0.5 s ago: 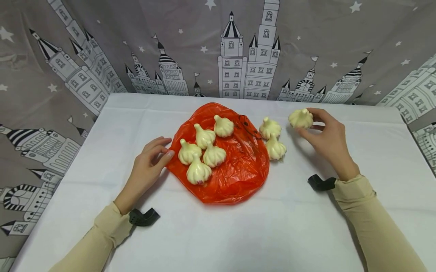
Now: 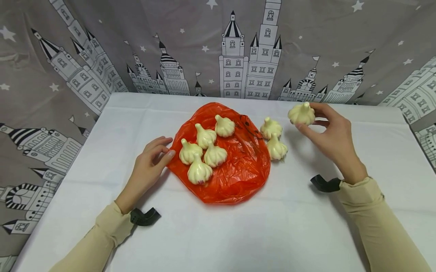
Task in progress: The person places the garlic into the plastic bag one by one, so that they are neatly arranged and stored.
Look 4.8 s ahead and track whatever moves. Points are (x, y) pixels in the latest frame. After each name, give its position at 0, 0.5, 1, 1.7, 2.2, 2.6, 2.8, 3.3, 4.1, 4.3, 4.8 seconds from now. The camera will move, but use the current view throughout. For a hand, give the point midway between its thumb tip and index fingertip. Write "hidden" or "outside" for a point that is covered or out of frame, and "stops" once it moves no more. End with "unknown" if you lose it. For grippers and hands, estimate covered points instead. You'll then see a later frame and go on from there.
white garlic bulb: (302, 115) (282, 119) (250, 126) (237, 138) (237, 142) stops
right hand: (294, 115) (274, 119) (243, 126) (229, 138) (228, 141) (228, 141) (231, 143) (233, 140) (269, 120) (273, 122) (288, 132)

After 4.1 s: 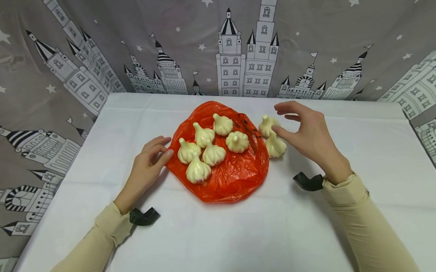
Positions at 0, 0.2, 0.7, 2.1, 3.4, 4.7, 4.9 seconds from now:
white garlic bulb: (275, 147) (275, 147) (275, 147) (275, 146) (259, 149) (224, 174) (224, 174)
right hand: (266, 118) (270, 120) (285, 130) (268, 148) (252, 149) (216, 174) (216, 174)

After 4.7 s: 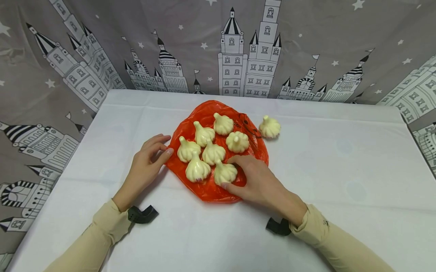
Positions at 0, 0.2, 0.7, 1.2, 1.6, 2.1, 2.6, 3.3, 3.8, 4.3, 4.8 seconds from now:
white garlic bulb: (270, 128) (270, 128) (270, 128) (270, 128) (270, 128) (270, 128) (270, 126) (273, 128) (276, 125) (269, 131) (256, 144)
right hand: (216, 174) (216, 173) (222, 167) (233, 156) (262, 130) (276, 123) (261, 123) (261, 127) (265, 123) (258, 129) (243, 143)

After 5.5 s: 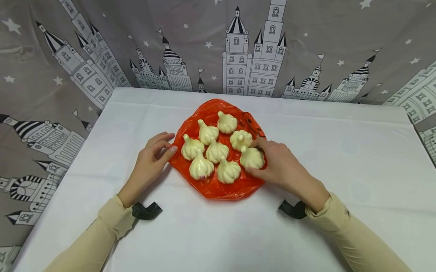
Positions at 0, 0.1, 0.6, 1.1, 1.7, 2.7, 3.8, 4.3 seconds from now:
right hand: (240, 159) (240, 161) (239, 160) (241, 163) (243, 164) (241, 163) (245, 147) (282, 132)

